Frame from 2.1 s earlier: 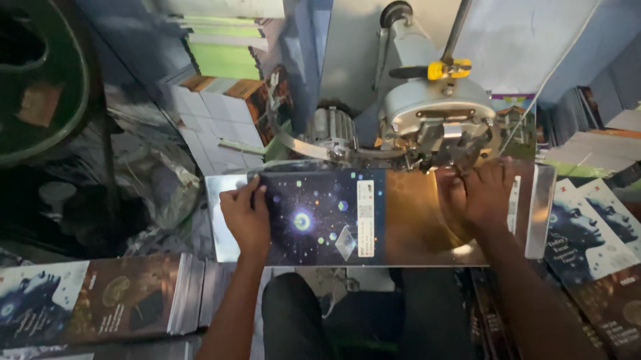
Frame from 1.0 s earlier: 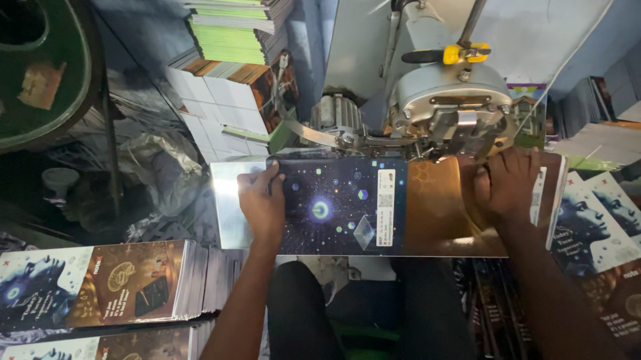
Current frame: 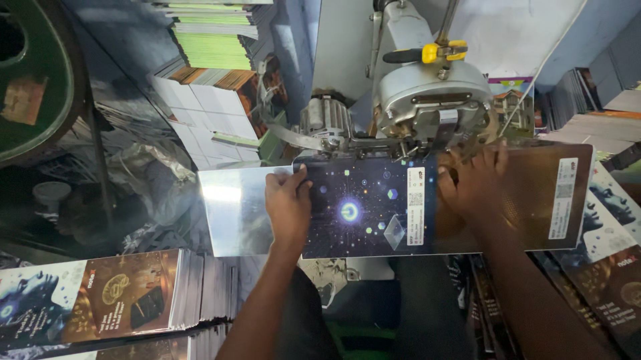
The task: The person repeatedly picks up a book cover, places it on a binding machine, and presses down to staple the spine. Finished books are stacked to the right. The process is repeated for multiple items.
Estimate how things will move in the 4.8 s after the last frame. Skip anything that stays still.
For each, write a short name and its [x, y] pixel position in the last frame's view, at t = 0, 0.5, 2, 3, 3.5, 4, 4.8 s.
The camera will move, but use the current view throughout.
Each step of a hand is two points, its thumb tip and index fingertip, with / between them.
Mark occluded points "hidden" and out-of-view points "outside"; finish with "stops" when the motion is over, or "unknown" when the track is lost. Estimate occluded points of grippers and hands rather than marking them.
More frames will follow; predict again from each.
long book with blue and brown cover: [437, 203] [445, 201] [495, 201] [518, 199] [535, 196] [539, 197] [543, 199]
left hand: [308, 183]/[303, 169] [314, 182]/[310, 168] [358, 194]/[359, 177] [382, 191]/[381, 170] [393, 201]/[392, 174] [398, 203]/[397, 173] [400, 206]/[400, 174]
right hand: [442, 171]/[454, 149] [449, 171]/[466, 167] [455, 171]/[466, 158] [428, 173]/[437, 152] [443, 170]/[453, 146] [447, 171]/[461, 151] [451, 171]/[464, 154]

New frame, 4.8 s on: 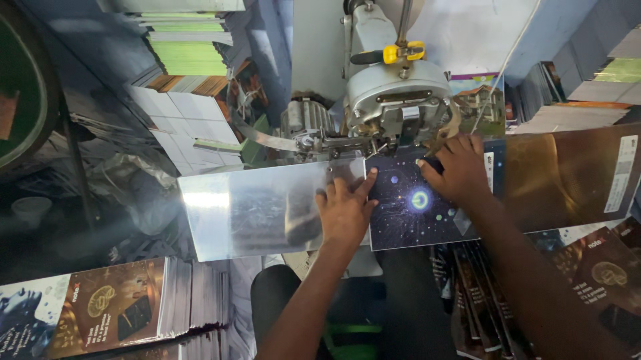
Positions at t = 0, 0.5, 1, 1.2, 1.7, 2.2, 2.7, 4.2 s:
long book with blue and brown cover: [506, 188] [508, 185] [518, 189] [543, 188] [600, 223] outside outside [637, 259]
left hand: [375, 204]/[373, 172] [374, 204]/[372, 172] [375, 208]/[373, 174] [376, 207]/[374, 172] [379, 207]/[377, 174] [383, 208]/[379, 174] [384, 208]/[381, 174] [335, 216]/[338, 195]
right hand: [420, 167]/[432, 149] [485, 179]/[462, 133] [510, 170]/[492, 136] [531, 166]/[523, 142] [601, 199]/[607, 175] outside outside [419, 195]/[417, 166]

